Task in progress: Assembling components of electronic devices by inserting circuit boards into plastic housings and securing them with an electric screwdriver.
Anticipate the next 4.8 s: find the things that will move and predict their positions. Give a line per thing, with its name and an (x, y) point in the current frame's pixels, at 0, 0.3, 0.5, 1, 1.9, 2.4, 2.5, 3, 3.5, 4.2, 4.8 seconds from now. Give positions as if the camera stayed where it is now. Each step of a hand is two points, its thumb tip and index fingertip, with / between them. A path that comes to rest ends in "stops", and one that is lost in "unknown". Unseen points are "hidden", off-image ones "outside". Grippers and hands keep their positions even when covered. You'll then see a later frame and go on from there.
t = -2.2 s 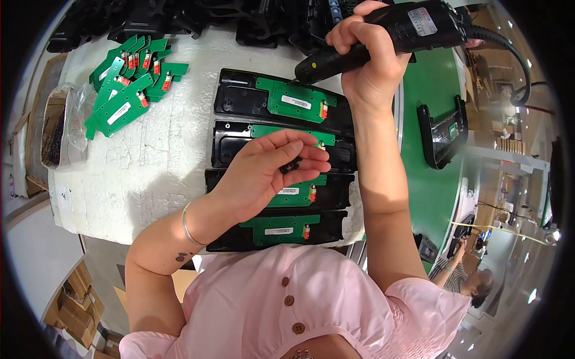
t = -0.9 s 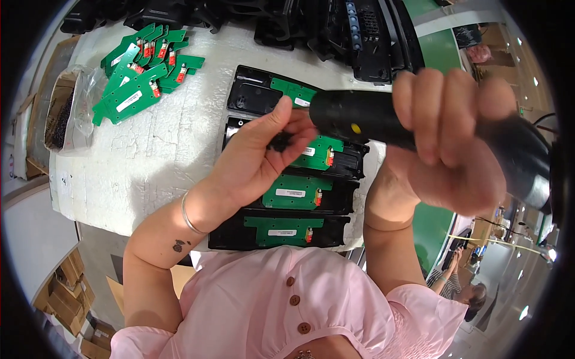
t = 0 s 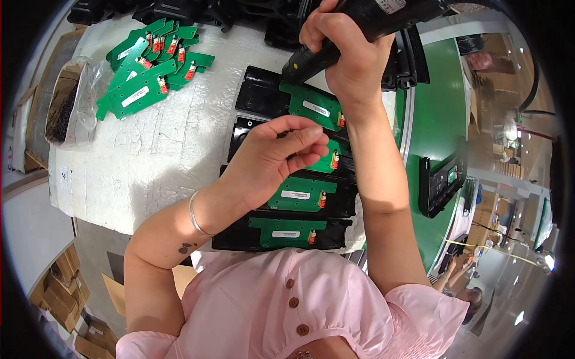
black electric screwdriver: (364, 29) (448, 114) (446, 142) (419, 88) (427, 95) (443, 169) (442, 169) (402, 95) (395, 82) (440, 182) (414, 108)
handful of small black screws: (289, 154) (282, 139) (285, 140) (296, 150) (290, 152) (296, 155) (295, 156) (307, 173) (296, 152) (300, 162) (306, 180)
left hand: (310, 126)/(319, 125) (292, 106)/(304, 106) (290, 105)/(304, 111) (301, 119)/(324, 127) (302, 124)/(314, 123) (301, 124)/(315, 128) (299, 124)/(317, 129) (319, 146)/(336, 154) (317, 145)/(326, 142) (304, 127)/(323, 140) (322, 154)/(335, 161)
right hand: (326, 8)/(330, 2) (481, 119)/(496, 77) (477, 176)/(514, 134) (421, 80)/(420, 53) (429, 90)/(434, 67) (479, 214)/(507, 167) (477, 212)/(506, 166) (388, 87)/(387, 56) (366, 77)/(365, 56) (467, 220)/(501, 187) (397, 98)/(405, 75)

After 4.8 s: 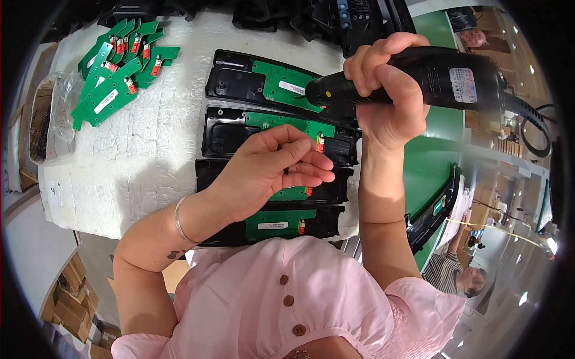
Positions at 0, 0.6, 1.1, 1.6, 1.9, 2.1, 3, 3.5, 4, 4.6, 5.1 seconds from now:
black electric screwdriver: (404, 81) (442, 140) (439, 173) (419, 95) (419, 92) (443, 131) (445, 113) (445, 190) (450, 113) (431, 74) (460, 149)
handful of small black screws: (287, 169) (279, 155) (293, 171) (284, 155) (281, 168) (282, 166) (282, 163) (282, 161) (289, 168) (287, 155) (284, 172)
left hand: (302, 138)/(318, 145) (291, 124)/(302, 123) (303, 134)/(325, 141) (309, 152)/(319, 150) (302, 143)/(311, 142) (295, 136)/(307, 136) (293, 133)/(318, 141) (290, 127)/(306, 137) (295, 140)/(319, 148) (305, 152)/(315, 151) (297, 145)/(308, 143)
right hand: (384, 70)/(390, 42) (469, 156)/(492, 128) (446, 193)/(483, 163) (403, 82)/(409, 64) (394, 79)/(397, 61) (443, 131)/(462, 96) (455, 104)/(463, 82) (477, 236)/(503, 202) (448, 99)/(453, 78) (416, 59)/(415, 53) (466, 143)/(490, 111)

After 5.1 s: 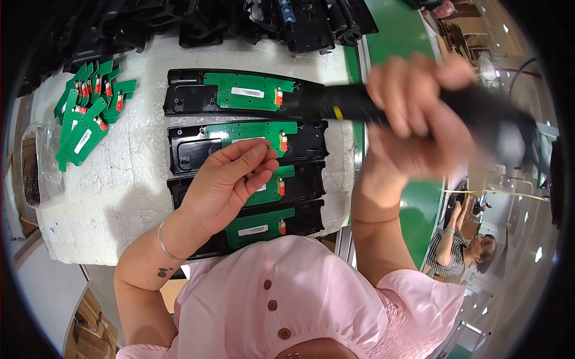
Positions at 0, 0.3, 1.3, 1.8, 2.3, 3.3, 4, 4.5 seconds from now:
black electric screwdriver: (415, 112) (401, 199) (366, 111) (405, 210) (402, 212) (360, 88) (398, 227) (385, 150)
handful of small black screws: (248, 176) (252, 176) (258, 177) (254, 185) (261, 188) (258, 174) (263, 191) (273, 216)
left hand: (255, 147)/(268, 142) (252, 147)/(268, 147) (281, 169)/(293, 167) (263, 158)/(275, 150) (257, 157)/(277, 160) (280, 165)/(291, 162) (260, 156)/(289, 167) (277, 193)/(292, 198)
right hand: (421, 104)/(442, 61) (435, 255)/(475, 219) (329, 111)/(329, 84) (446, 265)/(481, 228) (443, 262)/(477, 228) (334, 84)/(330, 61) (420, 267)/(462, 241) (362, 145)/(362, 110)

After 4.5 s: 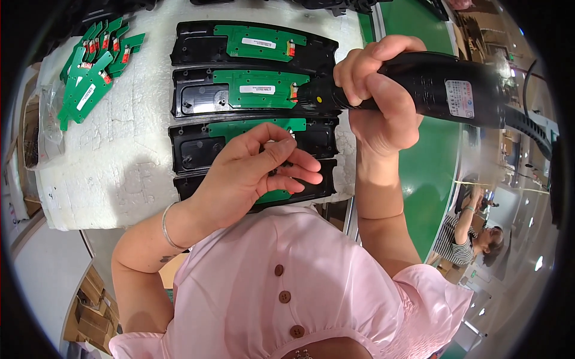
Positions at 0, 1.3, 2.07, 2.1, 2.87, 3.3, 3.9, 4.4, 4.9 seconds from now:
black electric screwdriver: (404, 86) (442, 114) (408, 47) (410, 48) (431, 163) (378, 69) (422, 126) (419, 182) (410, 175)
handful of small black screws: (280, 165) (299, 156) (267, 148) (266, 148) (285, 155) (261, 164) (244, 158) (250, 160) (241, 155)
left hand: (286, 139)/(302, 146) (301, 118)/(325, 131) (288, 141)/(299, 137) (286, 140)/(297, 136) (274, 114)/(304, 118) (275, 148)/(293, 147) (249, 129)/(267, 118) (246, 122)/(262, 128) (232, 115)/(251, 120)
right hand: (379, 81)/(378, 43) (442, 121)/(464, 85) (382, 40)/(381, 23) (387, 43)/(387, 25) (440, 214)/(482, 183) (338, 66)/(336, 31) (442, 160)/(485, 113) (452, 263)/(506, 225) (459, 258)/(504, 202)

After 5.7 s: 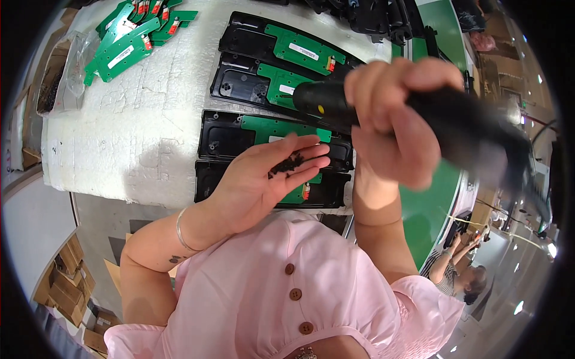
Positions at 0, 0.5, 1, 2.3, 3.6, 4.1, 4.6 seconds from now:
black electric screwdriver: (413, 117) (383, 69) (429, 159) (390, 44) (394, 34) (405, 39) (433, 141)
handful of small black screws: (287, 164) (263, 154) (264, 148) (267, 137) (284, 155) (275, 145) (266, 134)
left hand: (287, 128)/(316, 138) (288, 148)/(299, 151) (267, 115)/(282, 118) (291, 131)/(302, 130) (293, 131)/(309, 136) (276, 113)/(289, 108) (258, 100)/(281, 104)
right hand: (400, 109)/(422, 67) (346, 71)/(348, 38) (466, 223)/(515, 181) (351, 42)/(348, 16) (379, 18)/(372, 4) (387, 36)/(382, 3) (479, 219)/(522, 164)

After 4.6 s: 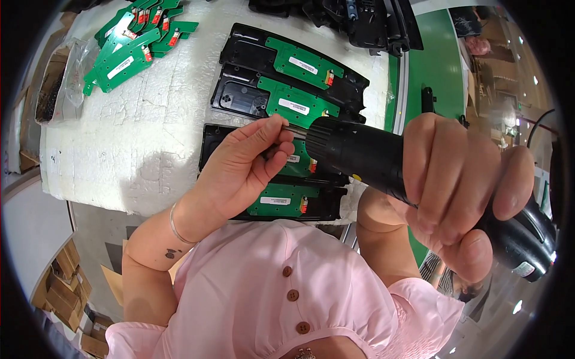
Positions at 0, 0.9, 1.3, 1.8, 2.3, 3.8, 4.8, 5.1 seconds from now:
black electric screwdriver: (429, 178) (347, 19) (431, 168) (419, 249) (388, 171) (390, 171) (404, 253) (403, 256)
handful of small black screws: (269, 152) (249, 149) (259, 169) (272, 195) (272, 213) (274, 203) hidden hidden
left hand: (261, 118)/(284, 122) (273, 143)/(284, 137) (261, 142)/(276, 129) (271, 165)/(291, 166) (275, 188)/(295, 187) (275, 174)/(300, 176) (267, 182)/(281, 171) (264, 181)/(280, 174)
right hand: (465, 246)/(508, 200) (286, 12)/outside (442, 196)/(510, 168) (445, 304)/(481, 276) (366, 165)/(386, 126) (377, 162)/(395, 120) (428, 307)/(473, 293) (415, 324)/(462, 298)

